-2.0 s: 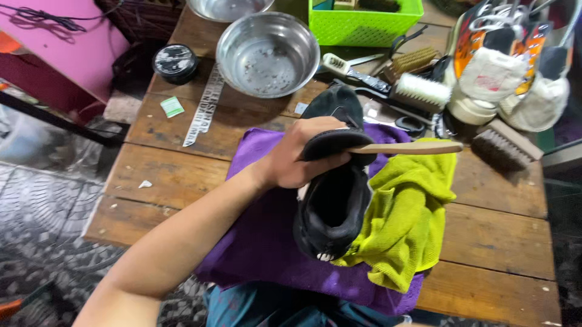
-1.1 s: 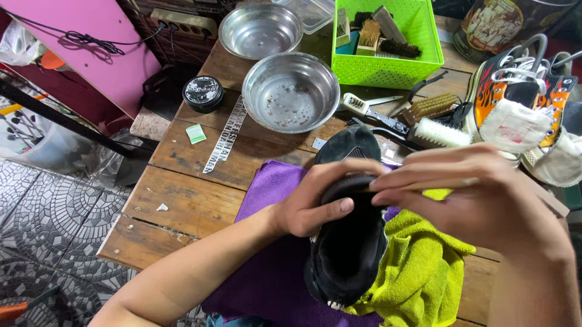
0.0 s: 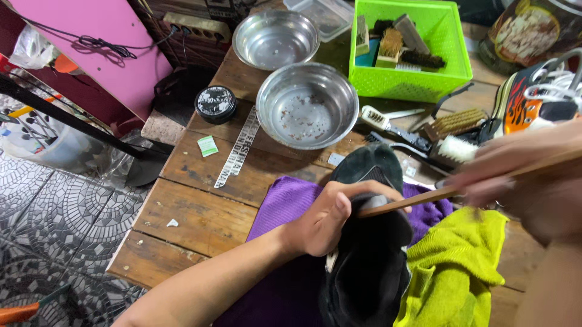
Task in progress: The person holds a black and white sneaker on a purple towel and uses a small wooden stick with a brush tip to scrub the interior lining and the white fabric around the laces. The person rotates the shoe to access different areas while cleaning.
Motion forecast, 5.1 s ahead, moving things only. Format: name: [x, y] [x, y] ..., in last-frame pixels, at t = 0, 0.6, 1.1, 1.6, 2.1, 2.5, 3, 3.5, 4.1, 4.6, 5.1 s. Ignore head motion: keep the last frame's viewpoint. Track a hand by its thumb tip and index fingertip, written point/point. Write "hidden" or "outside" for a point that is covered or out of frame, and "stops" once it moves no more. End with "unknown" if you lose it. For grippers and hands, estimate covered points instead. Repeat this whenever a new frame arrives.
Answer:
black sneaker: [367, 243] [360, 252] [360, 251] [362, 254] [361, 253] [367, 256] [371, 257] stops
wooden toothbrush: [468, 186] [356, 146] [366, 145] [372, 151] [388, 145] [550, 165] [579, 240] [502, 222] [437, 209] [483, 196] [497, 188]
left hand: [342, 203]/[404, 211] [378, 219]/[404, 218] [363, 222]/[399, 213] [363, 219]/[397, 215] [362, 213]/[397, 215] [365, 212]/[399, 217] [366, 201]/[399, 208] [364, 211]/[410, 213] [347, 210]/[408, 213] [348, 195]/[408, 212] [350, 191]/[412, 214]
right hand: [469, 193]/[459, 195] [355, 150]/[348, 139] [369, 156]/[356, 143] [378, 159]/[365, 144] [397, 154]/[384, 137] outside outside/[576, 223] [463, 224]/[465, 215] [417, 212]/[417, 208] [466, 197]/[454, 181] [478, 182]/[466, 172]

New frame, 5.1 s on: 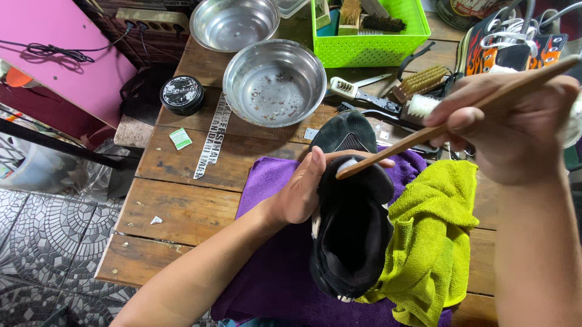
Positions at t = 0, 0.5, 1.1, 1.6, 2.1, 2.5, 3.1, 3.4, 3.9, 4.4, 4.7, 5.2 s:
black sneaker: [351, 207] [353, 206] [353, 203] [349, 214] [351, 221] [355, 222] [353, 204] [353, 197] [352, 199] [346, 205] stops
wooden toothbrush: [455, 123] [431, 133] [436, 128] [405, 143] [460, 121] [453, 135] [454, 150] [466, 128] [489, 129] [443, 138] [435, 134] [470, 133]
left hand: [317, 147]/[383, 164] [333, 149]/[380, 168] [332, 155]/[387, 157] [322, 150]/[387, 165] [340, 157]/[398, 170] [330, 158]/[394, 174] [357, 174]/[389, 164] [344, 163]/[386, 159] [341, 156]/[380, 161] [336, 157]/[386, 152] [326, 156]/[385, 155] [332, 164]/[384, 161]
right hand: [436, 119]/[426, 114] [424, 138]/[412, 124] [425, 130]/[416, 121] [408, 139]/[398, 134] [462, 120]/[440, 111] [464, 128]/[441, 122] [432, 159]/[427, 157] [442, 141]/[435, 130] [451, 145]/[449, 131] [426, 148]/[426, 138] [429, 140]/[427, 127] [441, 143]/[439, 131]

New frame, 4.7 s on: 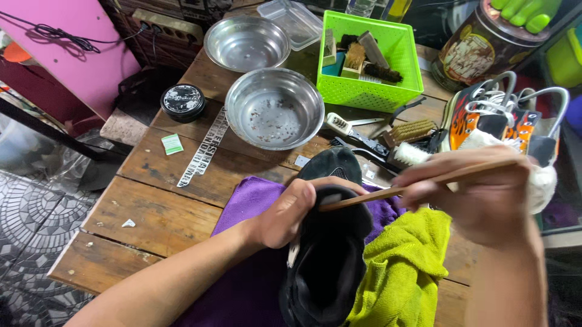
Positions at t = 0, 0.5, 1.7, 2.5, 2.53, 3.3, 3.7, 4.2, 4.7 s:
black sneaker: [326, 242] [327, 244] [324, 239] [320, 233] [320, 234] [321, 229] [319, 240] stops
wooden toothbrush: [416, 186] [446, 191] [384, 211] [394, 229] [398, 229] [351, 252] [354, 265] [358, 254] [355, 267]
left hand: [314, 191]/[368, 198] [318, 200]/[367, 203] [335, 196]/[357, 192] [320, 216]/[349, 180] [321, 222]/[348, 185] [319, 190]/[359, 189] [322, 202]/[371, 195] [319, 202]/[360, 190] [320, 202]/[359, 195]
right hand: [410, 190]/[410, 178] [421, 195]/[420, 183] [352, 226]/[355, 208] [384, 246]/[378, 236] [390, 241]/[382, 235] [332, 256]/[336, 240] [336, 262]/[344, 249] [344, 256]/[351, 242] [337, 267]/[340, 250]

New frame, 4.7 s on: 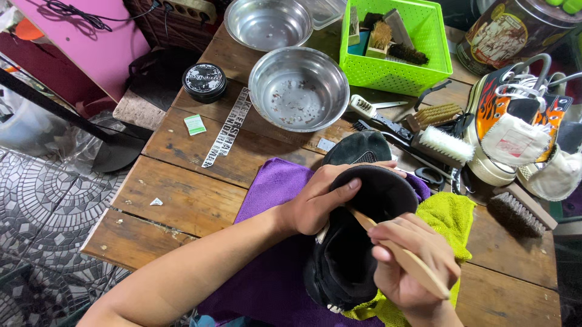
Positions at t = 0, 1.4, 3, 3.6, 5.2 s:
black sneaker: [353, 223] [359, 224] [352, 234] [356, 229] [367, 239]
wooden toothbrush: [394, 247] [413, 217] [385, 183] [394, 199] [471, 208]
left hand: [359, 183]/[394, 177] [359, 192]/[400, 189] [374, 205]/[380, 200] [380, 215]/[381, 204] [370, 204]/[398, 197]
right hand: [376, 247]/[376, 231] [394, 214]/[395, 212] [556, 228]/[556, 239] [379, 205]/[377, 208] [421, 206]/[425, 197]

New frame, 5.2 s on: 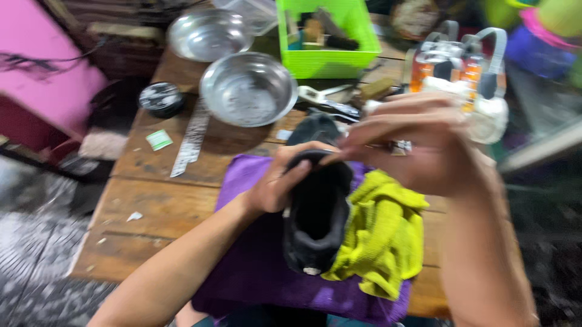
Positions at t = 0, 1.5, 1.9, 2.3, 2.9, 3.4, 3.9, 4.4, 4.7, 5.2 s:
black sneaker: [316, 195] [312, 183] [311, 183] [311, 185] [309, 183] [314, 171] stops
wooden toothbrush: [373, 143] [415, 140] [417, 142] [423, 146] [410, 186] [399, 201] [416, 193] [407, 192] [406, 198] [405, 197]
left hand: [308, 163]/[337, 157] [301, 153]/[334, 146] [301, 154]/[334, 147] [298, 153]/[332, 145] [295, 153]/[332, 148] [298, 148]/[333, 145] [296, 144]/[333, 147] stops
right hand: [338, 150]/[341, 144] [409, 135]/[400, 130] [401, 146]/[396, 139] [424, 139]/[416, 133] [405, 175]/[399, 175] [381, 186]/[372, 186] [415, 172]/[402, 182] [398, 174]/[385, 187] [398, 182]/[387, 196] [390, 174]/[374, 184]

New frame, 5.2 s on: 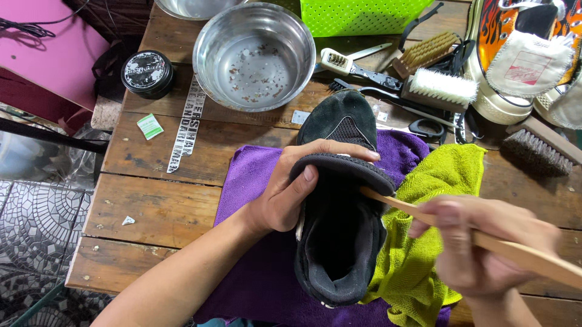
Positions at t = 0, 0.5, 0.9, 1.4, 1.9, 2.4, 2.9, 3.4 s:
black sneaker: [339, 198] [338, 197] [333, 196] [332, 194] [328, 198] [322, 214] [324, 213] [327, 210]
wooden toothbrush: [473, 236] [492, 225] [444, 264] [432, 257] [420, 290] [393, 230] [363, 217] [330, 209]
left hand: [312, 170]/[368, 157] [310, 171]/[366, 156] [307, 171]/[367, 156] [309, 168]/[368, 155] [307, 168]/[368, 144] [308, 177]/[367, 156] [308, 172]/[362, 158] [310, 169]/[359, 155]
right hand: [453, 202]/[424, 205] [529, 221]/[498, 222] [423, 288]/[399, 257] [450, 268]/[399, 256] [429, 315]/[383, 291] [336, 257]/[364, 260] [326, 243]/[338, 249] [305, 209]/[327, 242]

